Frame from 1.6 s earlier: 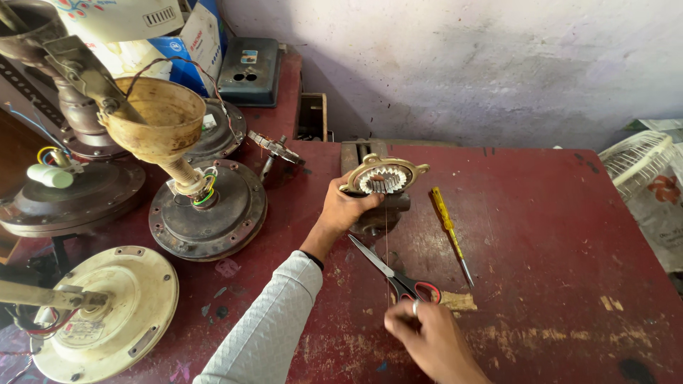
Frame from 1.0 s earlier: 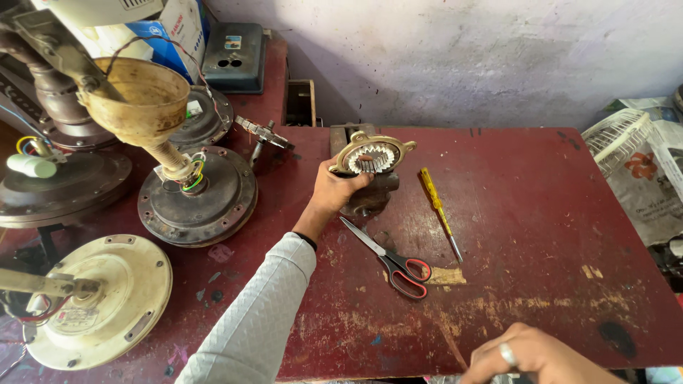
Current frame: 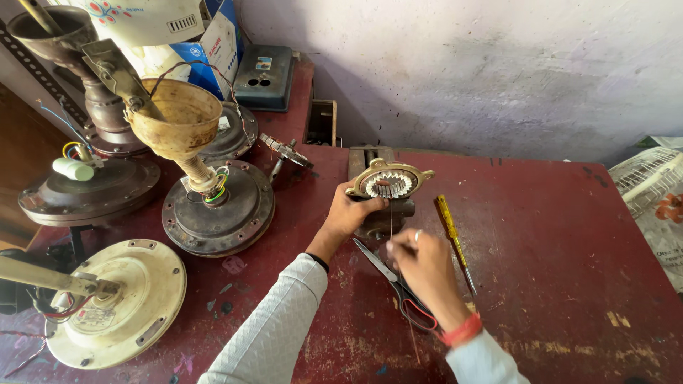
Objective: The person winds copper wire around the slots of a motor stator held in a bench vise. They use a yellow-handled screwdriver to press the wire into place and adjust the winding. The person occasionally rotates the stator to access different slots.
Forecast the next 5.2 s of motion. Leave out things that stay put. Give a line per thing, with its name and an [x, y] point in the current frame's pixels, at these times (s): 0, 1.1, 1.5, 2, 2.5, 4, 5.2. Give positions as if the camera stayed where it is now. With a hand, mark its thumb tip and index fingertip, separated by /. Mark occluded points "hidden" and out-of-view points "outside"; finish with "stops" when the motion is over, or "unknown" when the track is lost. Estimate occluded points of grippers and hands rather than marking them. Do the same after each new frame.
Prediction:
thin copper wire: [392, 245] [382, 234] [383, 245] [390, 214] [406, 298] [404, 302] [409, 319]
left hand: [385, 204]/[388, 185] [358, 226]/[370, 202] [381, 229]/[396, 214] [388, 224]/[390, 211] [341, 161]/[367, 168] [356, 159]/[381, 177] [356, 197]/[381, 180]
right hand: [391, 247]/[391, 247] [382, 239]/[382, 237] [382, 255]/[382, 253] [397, 212]/[396, 212] [391, 186]/[395, 183] [380, 209]/[384, 202] [379, 203]/[383, 196]

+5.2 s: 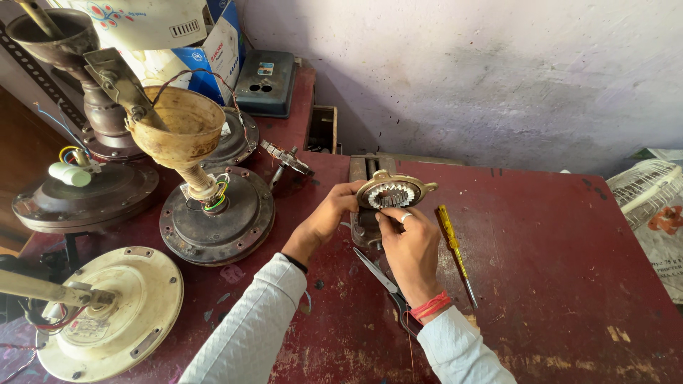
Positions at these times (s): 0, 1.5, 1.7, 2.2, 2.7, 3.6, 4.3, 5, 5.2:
yellow-handled screwdriver: [455, 247] [455, 247] [454, 247] [504, 210] [449, 215] [431, 207] [411, 276] [424, 285] [422, 275]
thin copper wire: [409, 336] [406, 255] stops
left hand: [356, 208]/[382, 191] [382, 215]/[379, 192] [385, 215]/[384, 193] [388, 215]/[387, 192] [389, 215]/[386, 190] [390, 214]/[389, 194] [386, 213]/[385, 193] stops
right hand: [379, 215]/[383, 208] [420, 235]/[429, 229] [452, 264]/[475, 247] [465, 246]/[464, 242] [406, 206]/[415, 208] [404, 204]/[412, 207] [394, 228]/[401, 231] [397, 239]/[404, 241] [392, 232]/[399, 234]

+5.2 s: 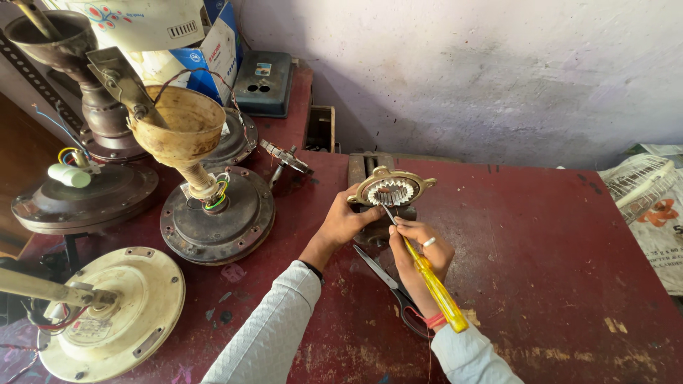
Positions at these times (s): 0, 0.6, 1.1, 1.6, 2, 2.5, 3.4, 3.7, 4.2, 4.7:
yellow-handled screwdriver: [422, 265] [420, 268] [407, 265] [403, 263] [413, 269] [484, 261] [457, 275] stops
thin copper wire: [430, 357] [430, 357] [430, 357] [430, 357] [430, 357] [430, 357] [402, 229] [396, 234] [389, 219] [388, 217]
right hand: [392, 228]/[398, 229] [397, 228]/[404, 230] [390, 223]/[395, 225] [388, 220]/[395, 224] [393, 230]/[397, 232] [476, 271]/[488, 270] [402, 229]/[403, 230] [392, 240]/[399, 231] [386, 222]/[386, 214] [387, 222]/[385, 217]

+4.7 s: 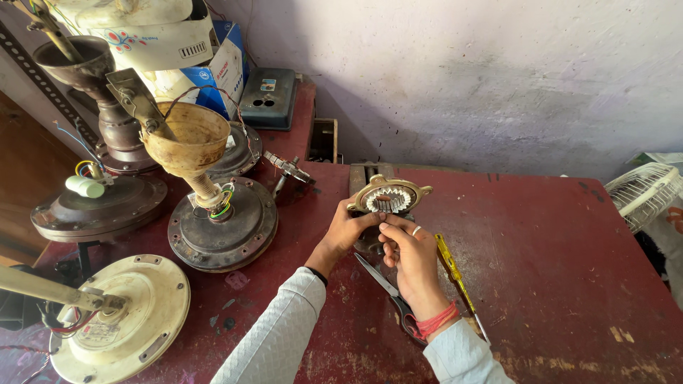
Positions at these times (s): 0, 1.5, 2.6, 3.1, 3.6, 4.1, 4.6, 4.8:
thin copper wire: [384, 220] [386, 216] [385, 314] [396, 299] [382, 297] [406, 300] [385, 275] [386, 257]
left hand: [384, 215]/[388, 200] [383, 215]/[386, 197] [386, 217]/[389, 197] [358, 296]/[351, 274] [382, 289]/[384, 293] [368, 288]/[384, 293] [355, 242]/[355, 225] [379, 240]/[388, 217]
right hand: [386, 227]/[383, 222] [404, 225]/[392, 214] [454, 382]/[450, 345] [421, 329]/[415, 312] [376, 376]/outside [396, 339]/[388, 355] [456, 249]/[436, 252] [396, 261]/[392, 269]

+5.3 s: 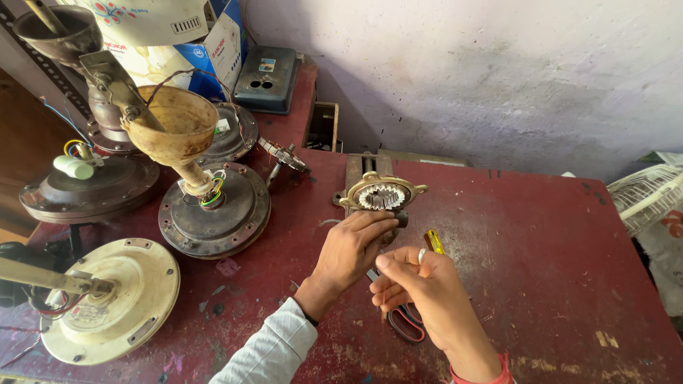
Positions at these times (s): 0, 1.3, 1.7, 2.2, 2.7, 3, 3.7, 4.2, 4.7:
thin copper wire: [380, 256] [401, 352] [392, 344] [383, 339] [379, 334] [385, 339] [396, 243] [401, 252] [404, 258]
left hand: [385, 238]/[393, 221] [355, 154]/[380, 190] [359, 157]/[380, 188] [349, 168]/[372, 184] [372, 218]/[378, 197] stops
right hand: [386, 259]/[380, 269] [383, 205]/[390, 220] [369, 217]/[376, 209] [369, 222]/[372, 218] [374, 223]/[376, 216] [376, 226]/[382, 211] [397, 249]/[398, 247] [403, 259]/[404, 259] [406, 267]/[406, 266]

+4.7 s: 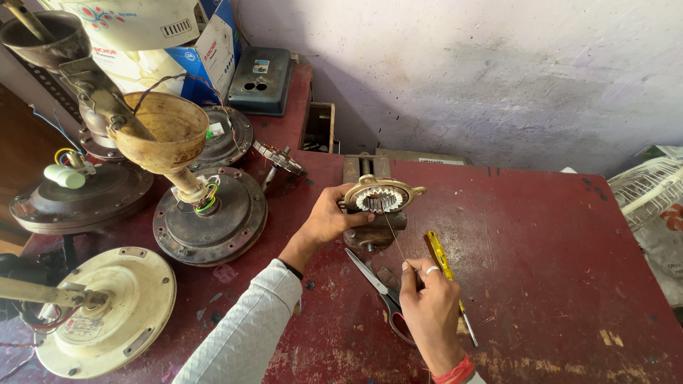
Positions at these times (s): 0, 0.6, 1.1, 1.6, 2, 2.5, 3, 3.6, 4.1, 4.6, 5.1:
yellow-handled screwdriver: [448, 276] [448, 276] [448, 276] [449, 269] [510, 132] [418, 108] [401, 108] [385, 115] [386, 118] [408, 116] [421, 147]
thin copper wire: [403, 257] [420, 273] stops
left hand: [372, 219]/[375, 196] [375, 215]/[376, 194] [377, 212]/[375, 191] [376, 209]/[373, 190] [380, 207]/[376, 187] [381, 210]/[377, 191] [382, 209]/[376, 191] [380, 208]/[375, 191] [380, 209]/[374, 190] [381, 212]/[380, 193] [378, 214]/[376, 195]
right hand: [406, 268]/[406, 267] [396, 261]/[405, 260] [390, 223]/[399, 184] [454, 295]/[462, 290] [483, 153]/[488, 154] [399, 145]/[406, 136] [387, 151]/[393, 141] [379, 159]/[383, 148] [380, 160]/[384, 150] [393, 153]/[397, 145] [412, 158]/[413, 159]

